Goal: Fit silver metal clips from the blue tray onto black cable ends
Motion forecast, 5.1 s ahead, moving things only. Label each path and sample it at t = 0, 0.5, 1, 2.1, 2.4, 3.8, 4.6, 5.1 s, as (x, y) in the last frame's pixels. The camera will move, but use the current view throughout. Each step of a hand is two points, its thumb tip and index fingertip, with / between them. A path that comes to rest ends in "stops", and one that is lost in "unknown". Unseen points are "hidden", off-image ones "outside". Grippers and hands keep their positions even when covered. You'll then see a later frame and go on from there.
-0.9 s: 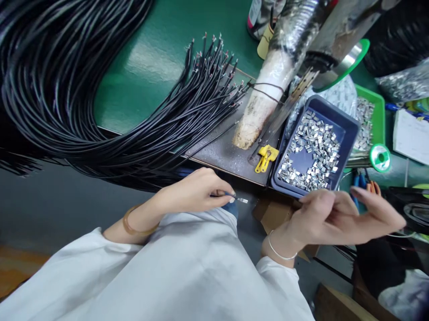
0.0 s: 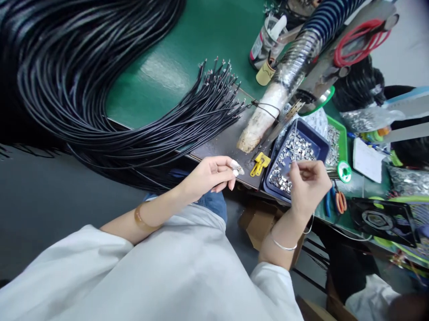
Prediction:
black cable: (228, 168) (235, 169) (235, 176) (234, 172) (232, 169) (233, 162) stops
silver metal clip: (241, 170) (250, 171) (252, 180) (250, 176) (252, 172) (251, 163) stops
thin silver solder wire: (311, 225) (313, 227) (312, 225) (307, 223) (307, 221) (308, 219) (308, 220) (307, 216)
left hand: (245, 176)/(239, 176) (251, 179)/(245, 178) (252, 185)/(248, 189) (253, 179)/(246, 182) (251, 176)/(247, 175) (247, 165)/(248, 170) (247, 168)/(247, 171) (247, 168)/(250, 170)
right hand: (292, 165)/(295, 170) (253, 174)/(251, 174) (254, 178)/(252, 180) (254, 177)/(253, 176) (257, 183)/(260, 178) (250, 169)/(252, 169) stops

